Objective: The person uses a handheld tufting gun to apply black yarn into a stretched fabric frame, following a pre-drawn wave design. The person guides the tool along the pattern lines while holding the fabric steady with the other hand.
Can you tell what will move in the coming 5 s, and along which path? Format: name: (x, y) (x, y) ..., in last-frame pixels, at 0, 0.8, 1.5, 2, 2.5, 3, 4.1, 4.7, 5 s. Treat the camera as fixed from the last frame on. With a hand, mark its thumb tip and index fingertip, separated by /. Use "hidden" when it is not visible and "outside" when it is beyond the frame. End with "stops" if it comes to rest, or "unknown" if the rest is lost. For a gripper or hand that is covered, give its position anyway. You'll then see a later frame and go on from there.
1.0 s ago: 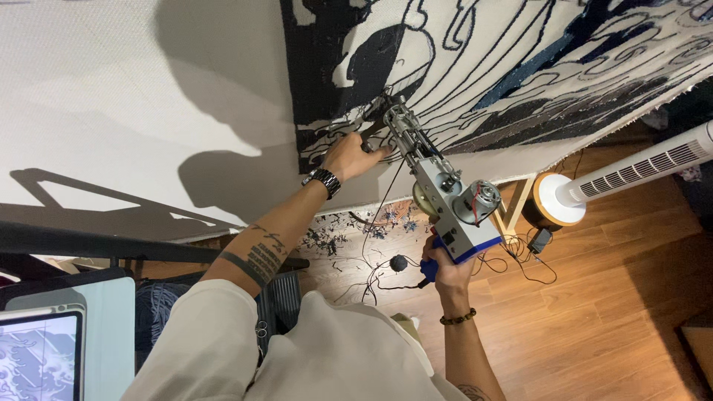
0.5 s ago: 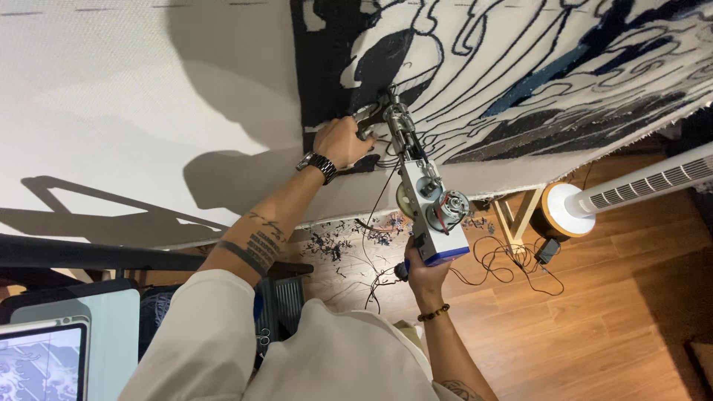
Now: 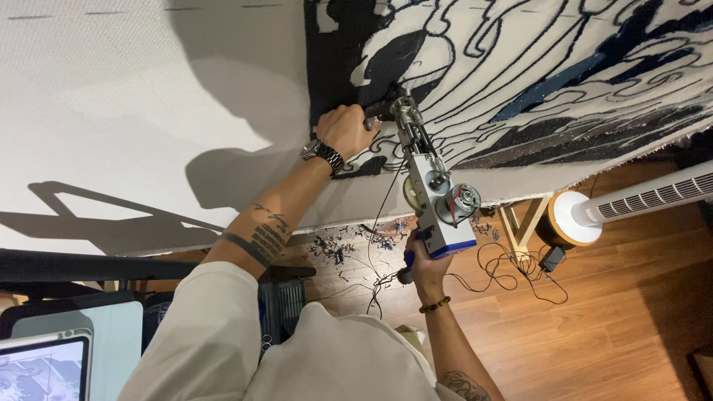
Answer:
tufting gun: (432, 187) (435, 180) (444, 174) (452, 165) (459, 158) (466, 150) (532, 229) (506, 231) (475, 230)
black yarn strand: (380, 207) hidden hidden hidden hidden hidden (448, 247) (424, 251) (401, 243)
left hand: (374, 119)/(358, 135) (373, 112)/(356, 133) (377, 105)/(358, 126) (381, 95)/(363, 115) (387, 85)/(367, 108) (391, 74)/(371, 98) (464, 198)/(469, 194) (446, 211)/(448, 201) (420, 192)/(403, 203)
right hand: (410, 239)/(414, 239) (412, 235)/(418, 231) (420, 232)/(427, 220) (423, 232)/(430, 213) (425, 225)/(438, 205) (434, 221)/(445, 204) (511, 309)/(507, 269) (492, 308)/(490, 270) (458, 301)/(462, 273)

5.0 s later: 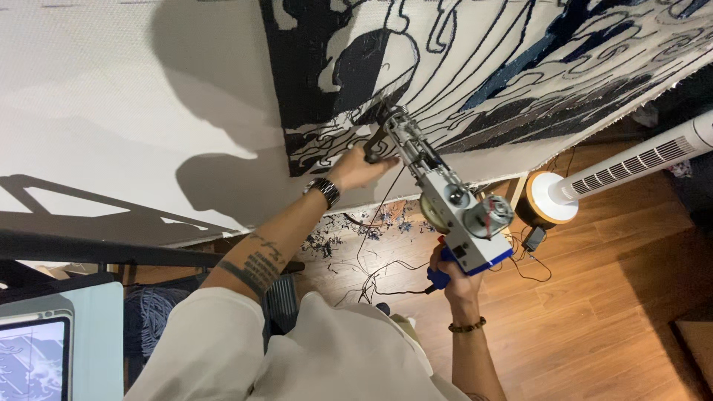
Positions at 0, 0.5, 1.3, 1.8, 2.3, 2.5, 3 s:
tufting gun: (448, 197) (432, 192) (415, 177) (412, 158) (407, 155) (408, 152) (414, 148)
left hand: (394, 166)/(380, 178) (374, 155)/(351, 169) (353, 130)/(340, 145) (347, 104)/(333, 125) (346, 102)/(330, 121) (348, 97)/(332, 116) (350, 95)/(331, 112)
right hand: (436, 265)/(438, 239) (423, 255)/(425, 238) (400, 233)/(402, 229) (395, 212)/(398, 210) (387, 205)/(391, 206) (391, 202)/(397, 201) (398, 204)/(402, 193)

